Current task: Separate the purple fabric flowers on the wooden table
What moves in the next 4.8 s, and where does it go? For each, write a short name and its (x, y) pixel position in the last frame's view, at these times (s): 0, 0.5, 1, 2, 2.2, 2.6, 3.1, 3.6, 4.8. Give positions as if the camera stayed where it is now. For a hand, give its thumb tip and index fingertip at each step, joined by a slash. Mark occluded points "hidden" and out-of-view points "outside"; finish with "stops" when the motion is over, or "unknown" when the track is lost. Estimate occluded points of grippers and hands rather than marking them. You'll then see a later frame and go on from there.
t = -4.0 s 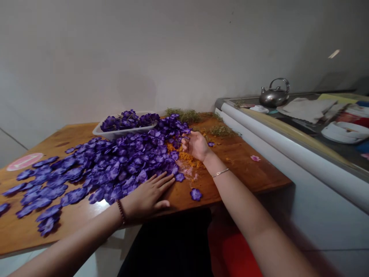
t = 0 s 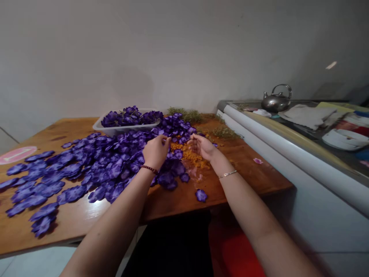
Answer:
left hand: (171, 140)/(168, 144) (170, 143)/(168, 141) (183, 152)/(181, 150) (178, 151)/(176, 149) (181, 147)/(180, 146) (187, 144)/(182, 149) (184, 148)/(179, 143) (194, 165)/(192, 166) (183, 147)/(181, 147)
right hand: (191, 136)/(191, 139) (189, 135)/(189, 139) (180, 145)/(188, 145) (182, 147)/(190, 145) (181, 148)/(188, 146) (181, 147)/(189, 146) (182, 146)/(190, 145) stops

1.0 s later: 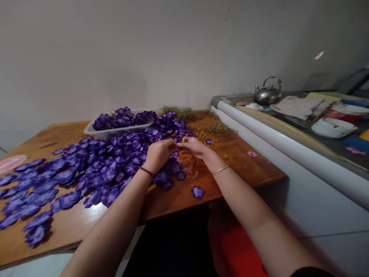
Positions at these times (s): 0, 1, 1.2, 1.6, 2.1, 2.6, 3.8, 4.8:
purple fabric flower sprig: (182, 139) (184, 137) (183, 135) stops
left hand: (178, 151)/(176, 149) (173, 149)/(171, 148) (176, 146)/(175, 145) (181, 142)/(177, 147) (179, 146)/(174, 142) (190, 163)/(188, 163) (178, 146)/(175, 146) (173, 142)/(174, 143)

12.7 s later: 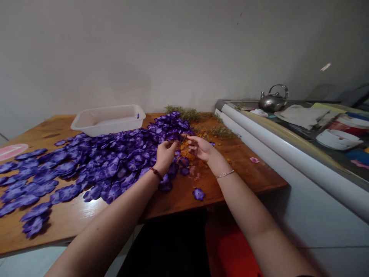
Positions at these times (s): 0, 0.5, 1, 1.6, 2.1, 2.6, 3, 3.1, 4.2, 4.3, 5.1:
purple fabric flower sprig: (175, 137) (179, 135) (183, 143) (194, 134) (194, 135) (189, 137) (191, 136) (192, 136) (189, 136) (189, 136) (192, 137)
left hand: (178, 141)/(179, 143) (179, 142)/(180, 142) (185, 141)/(181, 148) (176, 151)/(174, 149) (176, 152)/(176, 147) (178, 146)/(176, 143) (175, 159)/(171, 154) (173, 166)/(170, 160) (181, 142)/(180, 146) (183, 144)/(181, 145) (179, 143)/(179, 144)
right hand: (186, 137)/(184, 137) (180, 140)/(180, 140) (179, 146)/(179, 147) (189, 134)/(194, 138) (183, 139)/(182, 139) (179, 147)/(184, 144) (181, 145)/(190, 143) (181, 145)/(190, 142) (179, 145)/(187, 144) (180, 145)/(187, 143) (183, 142)/(192, 144)

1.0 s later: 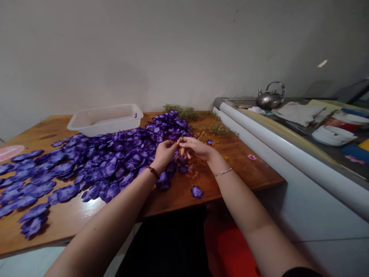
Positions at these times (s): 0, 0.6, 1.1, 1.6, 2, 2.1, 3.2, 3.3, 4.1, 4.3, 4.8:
purple fabric flower sprig: (180, 142) (192, 132) (191, 133) (187, 135) (189, 135) (190, 135) (187, 134) (187, 134) (190, 135) (189, 135) (186, 135)
left hand: (182, 140)/(179, 147) (174, 150)/(172, 147) (174, 151)/(174, 145) (176, 144)/(174, 142) (173, 157)/(169, 153) (171, 164)/(169, 158) (178, 140)/(178, 145) (181, 143)/(179, 144) (177, 142)/(177, 143) stops
right hand: (177, 145)/(177, 146) (187, 133)/(192, 136) (181, 137)/(180, 138) (176, 145)/(182, 143) (178, 144)/(188, 141) (179, 144)/(188, 141) (177, 144)/(185, 143) (177, 143)/(185, 142) (181, 141)/(190, 142) (180, 142)/(188, 143) (180, 144)/(187, 145)

